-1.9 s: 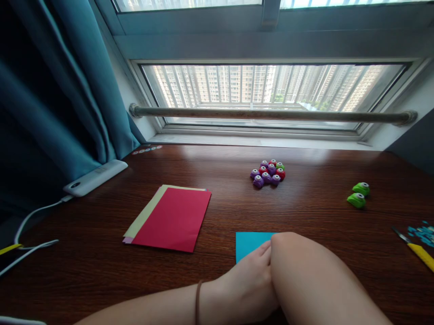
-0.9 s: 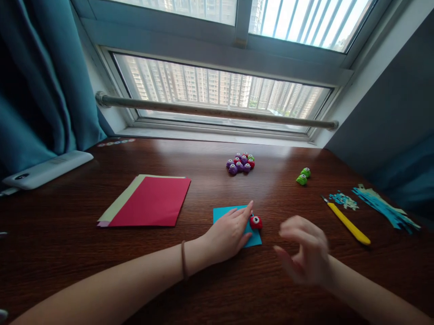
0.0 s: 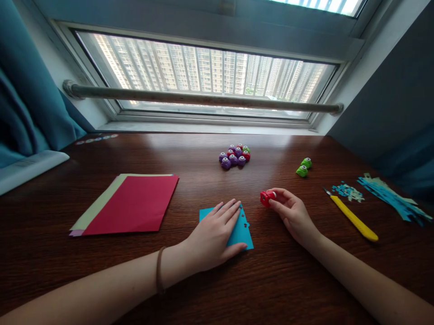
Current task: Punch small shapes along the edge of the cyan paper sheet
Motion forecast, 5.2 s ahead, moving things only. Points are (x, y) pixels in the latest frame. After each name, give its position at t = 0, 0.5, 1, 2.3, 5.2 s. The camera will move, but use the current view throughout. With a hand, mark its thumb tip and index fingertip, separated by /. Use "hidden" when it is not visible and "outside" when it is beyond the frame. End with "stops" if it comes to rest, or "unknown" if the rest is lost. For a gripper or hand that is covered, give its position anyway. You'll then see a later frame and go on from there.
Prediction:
red craft punch: (267, 198) (294, 178) (294, 167) (294, 167) hidden
green craft punch: (302, 171) (303, 169) (304, 161) stops
right hand: (270, 202)/(270, 193) (290, 179)/(293, 174) (268, 191)/(269, 188) (353, 179)/(352, 180) (267, 265)/(274, 269)

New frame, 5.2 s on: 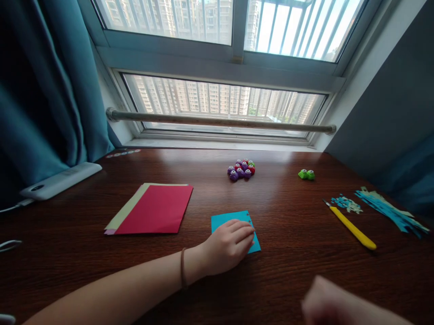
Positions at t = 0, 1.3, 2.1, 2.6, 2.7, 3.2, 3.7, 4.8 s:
cyan paper sheet: (235, 232) (236, 231) (236, 231) (240, 227) (241, 225) (244, 221) stops
purple craft punch: (248, 173) (248, 174) (253, 172) (249, 173) (250, 168) (266, 205) (263, 210) (263, 212)
left hand: (252, 245)/(257, 238) (254, 260)/(241, 267) (251, 247)/(248, 242) (248, 248)/(241, 209) (249, 243)/(242, 207) (248, 236)/(244, 208) (246, 232)/(240, 206) (247, 234)/(240, 207)
right hand: (274, 257)/(280, 263) (249, 176)/(247, 169) (251, 168)/(249, 172) (251, 169)/(247, 169) (253, 168)/(249, 166) (265, 209)/(263, 202) (263, 215)/(261, 208) (261, 220)/(261, 211)

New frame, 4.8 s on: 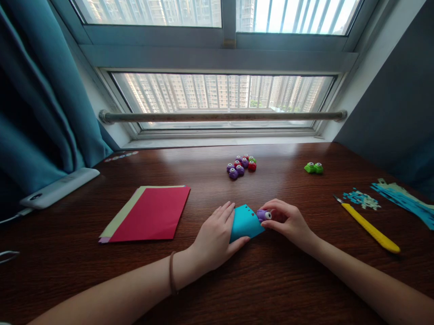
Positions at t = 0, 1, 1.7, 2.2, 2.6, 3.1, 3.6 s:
purple craft punch: (264, 216) (261, 219) (261, 221) (259, 224) (260, 226) stops
left hand: (247, 239)/(239, 209) (247, 240)/(236, 207) (247, 240)/(236, 206) (248, 241)/(239, 206) (246, 237)/(238, 205) (245, 235)/(238, 207) (238, 231)/(249, 226)
right hand: (262, 225)/(261, 213) (261, 228)/(261, 216) (261, 228)/(258, 219) (260, 232)/(256, 221) (259, 236)/(257, 222) (259, 236)/(257, 220) (272, 203)/(266, 203)

